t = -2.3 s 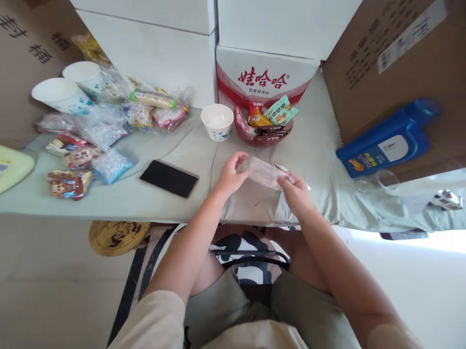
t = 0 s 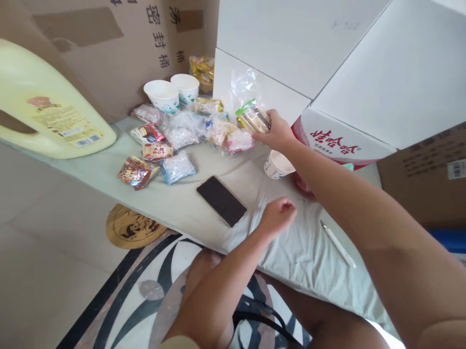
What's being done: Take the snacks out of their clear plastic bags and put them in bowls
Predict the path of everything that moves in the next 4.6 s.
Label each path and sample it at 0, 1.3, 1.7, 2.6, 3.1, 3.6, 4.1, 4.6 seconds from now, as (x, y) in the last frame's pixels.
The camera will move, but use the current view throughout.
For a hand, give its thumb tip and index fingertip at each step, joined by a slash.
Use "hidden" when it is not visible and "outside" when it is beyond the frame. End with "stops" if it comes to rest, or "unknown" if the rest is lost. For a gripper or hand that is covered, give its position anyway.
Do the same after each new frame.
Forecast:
green-edged wafer snack pack: (253, 117) (335, 230) (338, 244) (324, 219) (320, 211) (303, 198) (305, 217) (308, 230)
clear plastic wrap: (248, 101) (343, 218) (351, 240) (330, 219) (329, 216) (308, 200) (312, 217) (314, 238)
white pen-shaped craft knife: (339, 244) (339, 244) (339, 244) (339, 244) (347, 231) (329, 233) (344, 237) (344, 237)
left hand: (293, 211)/(294, 214) (350, 259)/(337, 229) (335, 269)/(331, 242) (331, 224)/(324, 214) (329, 225)/(322, 216) (318, 210)/(296, 184) (312, 213)/(296, 196) (287, 205)/(283, 200)
right hand: (253, 136)/(261, 115) (331, 238)/(340, 240) (377, 249)/(351, 222) (335, 243)/(331, 226) (357, 244)/(340, 244) (342, 246)/(332, 247) (323, 251)/(325, 228) (341, 258)/(330, 255)

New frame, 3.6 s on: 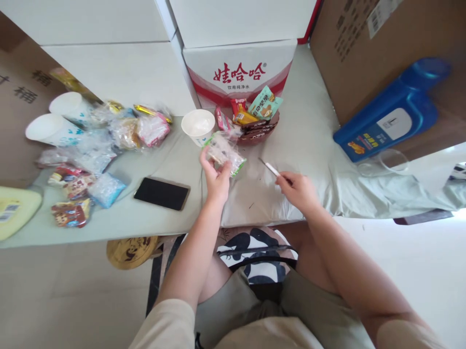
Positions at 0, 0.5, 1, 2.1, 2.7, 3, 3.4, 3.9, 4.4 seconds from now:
green-edged wafer snack pack: (224, 155) (237, 171) (244, 181) (254, 180) (275, 156) (236, 110) (230, 120) stops
clear plastic wrap: (224, 155) (236, 169) (244, 186) (257, 186) (241, 185) (236, 175) (231, 181) (246, 182) (241, 176)
white pen-shaped craft knife: (273, 171) (289, 165) stops
left hand: (234, 160)/(211, 146) (234, 165)/(218, 157) (211, 171)/(209, 167) (247, 181)/(240, 182) (216, 172)/(212, 177) (217, 170)/(212, 176) (216, 172)/(211, 177) (220, 164)/(218, 164) (242, 206)/(242, 191)
right hand: (277, 177)/(275, 182) (262, 192)/(255, 171) (273, 190)/(266, 191) (248, 202)/(249, 171) (274, 159)/(278, 156) (229, 116)/(239, 107) (235, 187)/(230, 162) (254, 219)/(255, 222) (252, 199)/(246, 195)

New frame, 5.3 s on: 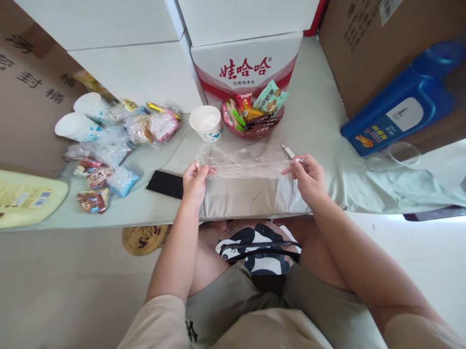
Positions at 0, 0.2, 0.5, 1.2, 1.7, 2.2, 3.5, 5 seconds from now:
clear plastic wrap: (246, 163) (250, 168) (253, 177) (251, 176) (253, 184) (249, 187) (256, 173) (250, 183)
left hand: (209, 165)/(201, 173) (210, 164)/(199, 170) (225, 177)/(212, 159) (218, 174)/(217, 170) (227, 176)/(229, 165) (239, 170)/(233, 149) (245, 162)/(242, 169) (229, 170)/(235, 175)
right hand: (291, 159)/(292, 164) (296, 153)/(298, 160) (285, 156)/(290, 161) (285, 165)/(291, 150) (282, 194)/(274, 169) (256, 188)/(258, 188) (279, 172)/(277, 174) (271, 168)/(262, 180)

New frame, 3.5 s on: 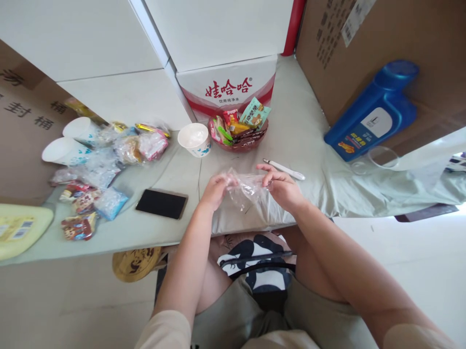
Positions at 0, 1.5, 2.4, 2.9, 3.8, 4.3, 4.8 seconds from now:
clear plastic wrap: (245, 187) (239, 198) (203, 138) hidden hidden hidden hidden
pink snack packet: (153, 145) (153, 145) (153, 145) (153, 145) (156, 131) (242, 176) (241, 177)
clear plastic wrap: (152, 143) (152, 143) (152, 143) (152, 143) (155, 134) (239, 175) (242, 175)
white pen-shaped craft knife: (285, 170) (285, 170) (285, 170) (285, 170) (285, 170) (285, 170) (272, 166)
left hand: (234, 177)/(232, 184) (217, 187)/(224, 191) (194, 176)/(192, 170) (196, 180)/(196, 182) (205, 182)/(206, 184) (235, 182)/(224, 168) (239, 180)/(228, 163)
right hand: (267, 184)/(266, 187) (257, 184)/(251, 194) (200, 145)/(204, 141) (177, 145)/(180, 142) (157, 137)/(156, 133) (245, 188)/(248, 185) (273, 173)/(270, 178)

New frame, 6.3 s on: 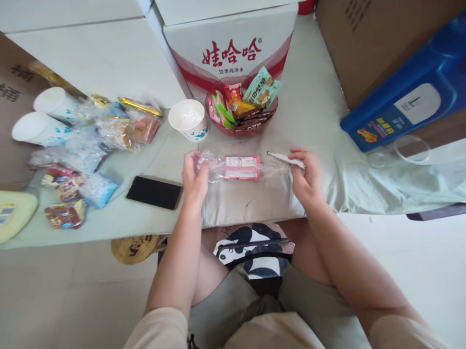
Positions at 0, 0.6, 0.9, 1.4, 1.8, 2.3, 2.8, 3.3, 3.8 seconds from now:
pink snack packet: (242, 168) (245, 180) (245, 181) (245, 182) (266, 179) (248, 90) (238, 96) (244, 113) (254, 112)
clear plastic wrap: (240, 170) (234, 190) (232, 195) (236, 203) (232, 181) (242, 188) (234, 185) (240, 185) (232, 174)
right hand: (292, 168)/(283, 160) (267, 194)/(264, 195) (265, 186)/(259, 180) (254, 197)/(247, 175) (267, 183)/(258, 174) (247, 99)/(244, 78) (242, 91)/(226, 86) (240, 114)/(231, 104) (260, 212)/(251, 194)

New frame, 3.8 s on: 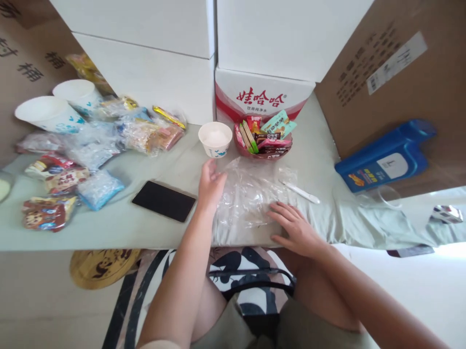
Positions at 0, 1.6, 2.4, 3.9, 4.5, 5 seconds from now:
clear plastic wrap: (251, 194) (264, 205) (269, 199) (259, 213) (268, 221) (265, 208)
left hand: (225, 173)/(216, 162) (232, 194)/(232, 202) (242, 199)/(233, 198) (236, 196)/(234, 187) (254, 205)/(246, 189) (259, 204)/(258, 200)
right hand: (273, 235)/(264, 216) (301, 208)/(299, 208) (311, 193)/(307, 200) (291, 232)/(283, 207) (276, 219)/(272, 215) (274, 214)/(271, 208)

